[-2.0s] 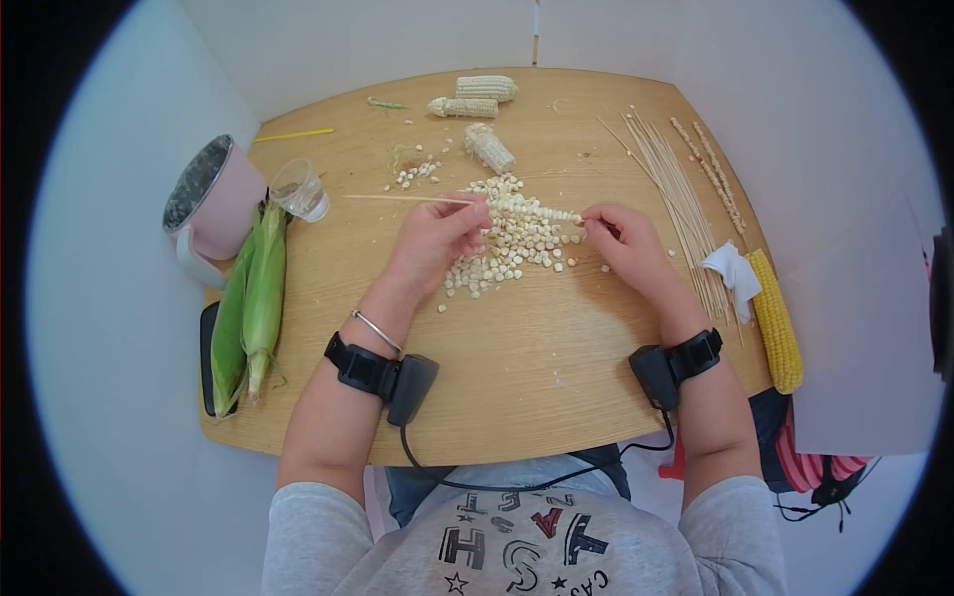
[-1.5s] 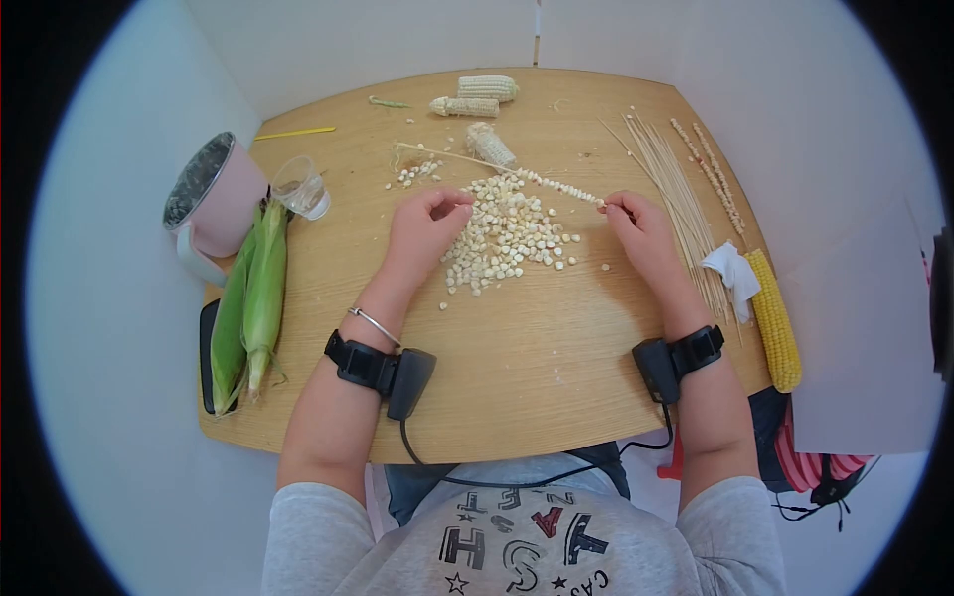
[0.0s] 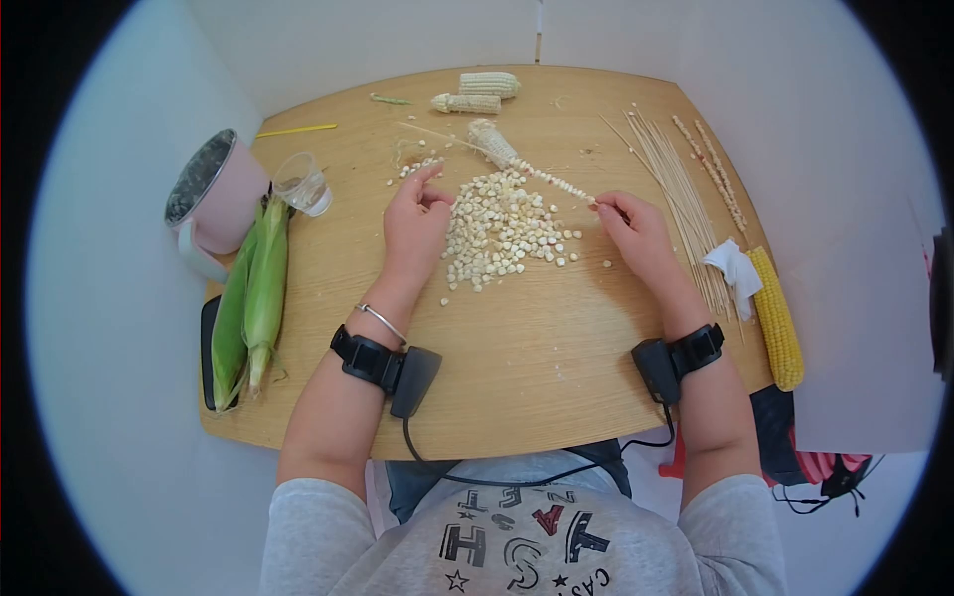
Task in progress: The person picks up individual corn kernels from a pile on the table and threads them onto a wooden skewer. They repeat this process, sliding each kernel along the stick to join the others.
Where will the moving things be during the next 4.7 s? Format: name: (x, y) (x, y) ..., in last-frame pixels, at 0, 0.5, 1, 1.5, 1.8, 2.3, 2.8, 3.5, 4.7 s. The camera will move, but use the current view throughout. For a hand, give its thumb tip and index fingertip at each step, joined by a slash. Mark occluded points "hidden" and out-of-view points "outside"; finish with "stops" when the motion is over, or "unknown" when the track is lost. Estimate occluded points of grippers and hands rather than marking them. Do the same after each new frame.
wooden skewer with threaded corn kernels: (507, 159) (514, 144) (506, 140) (487, 116) (527, 124) (487, 103) (436, 129) (499, 136) (537, 201)
pale corn kernel: hidden hidden hidden hidden hidden hidden hidden (464, 189) (422, 192)
left hand: (445, 199)/(441, 171) (449, 208)/(449, 184) (446, 213)/(443, 198) (460, 210)/(465, 196) (456, 203)/(456, 194) (456, 204)/(459, 198) (468, 208)/(471, 191) (461, 198)/(460, 194) (414, 193)/(427, 180)
right hand: (603, 208)/(596, 206) (596, 208)/(585, 211) (593, 199)/(584, 206) (558, 196)/(548, 208) (592, 201)/(585, 211) (555, 175)/(542, 188) (531, 182)/(518, 188) (592, 202)/(580, 206) (646, 212)/(639, 217)

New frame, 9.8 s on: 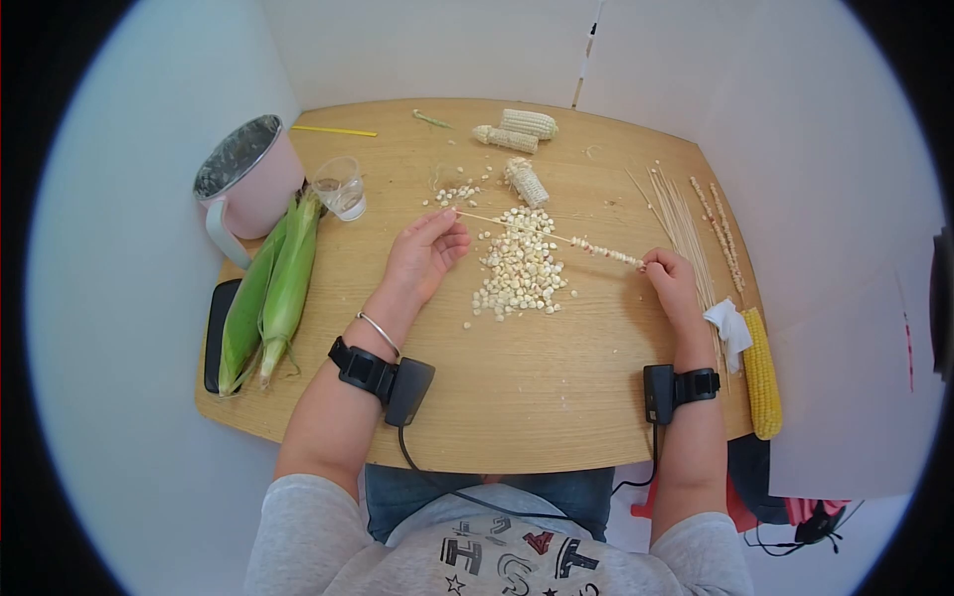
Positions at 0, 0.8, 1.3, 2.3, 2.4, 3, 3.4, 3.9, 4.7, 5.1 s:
wooden skewer with threaded corn kernels: (555, 237) (529, 240) (494, 238) (521, 221) (524, 219) (545, 220) (551, 224) (551, 223) (546, 238) (545, 240)
pale corn kernel: (455, 212) (486, 228) (509, 241) hidden hidden hidden hidden hidden hidden hidden
left hand: (448, 214)/(456, 214) (473, 226)/(481, 225) (500, 244)/(506, 248) (488, 264)/(494, 254) (490, 262)/(492, 254) (442, 221)/(447, 221) (443, 220)/(446, 219) (451, 223)/(450, 216) (437, 220)/(440, 217) (434, 222)/(437, 216)
right hand: (649, 266)/(643, 268) (629, 269)/(623, 272) (598, 276)/(593, 276) unknown

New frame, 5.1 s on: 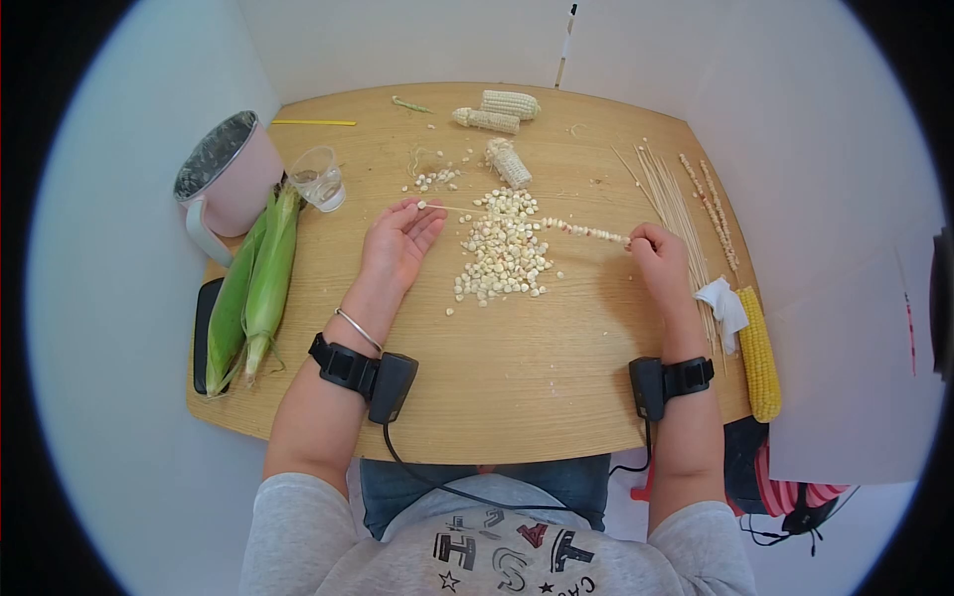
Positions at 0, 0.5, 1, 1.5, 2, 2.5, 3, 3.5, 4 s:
wooden skewer with threaded corn kernels: (529, 221) (529, 220) (531, 220) (531, 221) (530, 219) (511, 220) (482, 231) (512, 192) (513, 202)
pale corn kernel: (422, 204) (423, 205) (424, 205) (424, 202) (426, 199) (451, 205) (490, 232) hidden hidden
left hand: (413, 206)/(416, 200) (418, 208)/(416, 202) (420, 209)/(419, 200) (421, 205)/(423, 198) (421, 202)/(426, 198) (446, 209)/(451, 206) (484, 236)/(489, 231) (468, 228)/(466, 218) (459, 251)/(466, 242)
right hand: (637, 243)/(633, 245) (638, 242)/(634, 245) (638, 243)/(634, 245) (634, 244)/(631, 246) (631, 245)/(629, 247) (615, 248)/(612, 252) (589, 257)/(586, 260) (611, 240)/(607, 244) (611, 241)/(608, 245)

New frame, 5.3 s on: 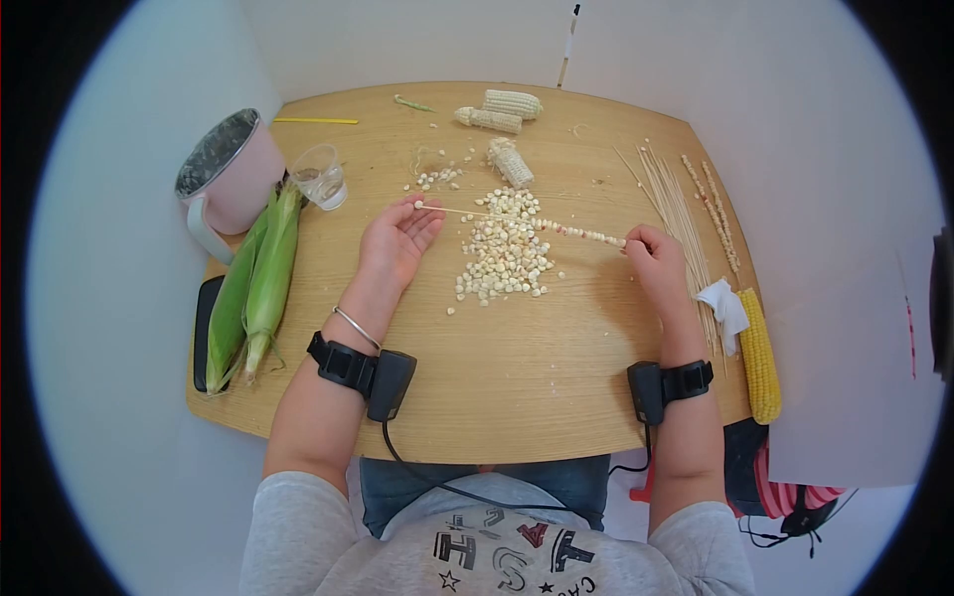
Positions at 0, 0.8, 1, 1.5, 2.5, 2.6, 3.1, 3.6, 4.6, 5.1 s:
wooden skewer with threaded corn kernels: (526, 222) (530, 221) (530, 220) (530, 219) hidden hidden (510, 217) (484, 226) (512, 211) (510, 214)
pale corn kernel: (419, 204) (423, 201) (425, 202) (426, 200) (423, 194) (423, 194) (458, 203) (488, 226) hidden hidden
left hand: (410, 204)/(419, 196) (417, 203)/(420, 194) (417, 202)/(420, 195) (418, 201)/(423, 194) (416, 198)/(424, 192) (417, 198)/(426, 191) (450, 207)/(460, 202) (483, 228)/(488, 226) (481, 266)/(497, 252) (493, 280)/(499, 266)

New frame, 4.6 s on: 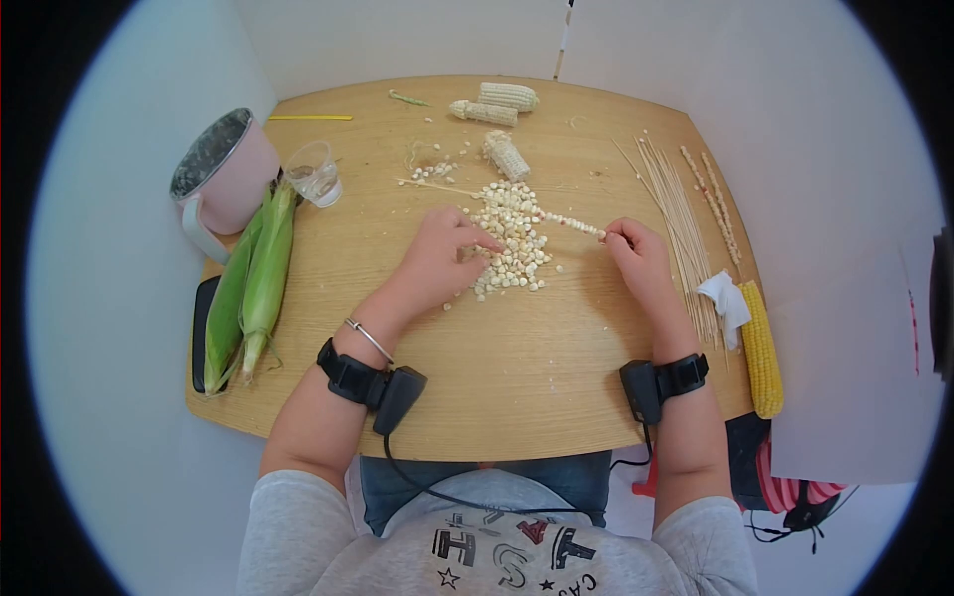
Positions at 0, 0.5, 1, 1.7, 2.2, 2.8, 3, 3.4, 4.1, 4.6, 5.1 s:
wooden skewer with threaded corn kernels: (508, 204) (506, 207) (510, 204) (514, 201) (518, 215) (519, 216) stops
pale corn kernel: hidden hidden hidden (434, 212) (409, 204) (413, 203) (413, 202) (412, 203) (414, 202) (419, 203) (422, 204)
left hand: (477, 260)/(493, 246) (490, 274)/(496, 260) (487, 268)/(488, 258) (437, 213)/(436, 201) (407, 206)/(412, 192) (409, 202)/(413, 193) (408, 204)/(412, 192) (406, 205)/(411, 192) (409, 202)/(414, 193) (414, 204)/(419, 194) (418, 204)/(424, 194)

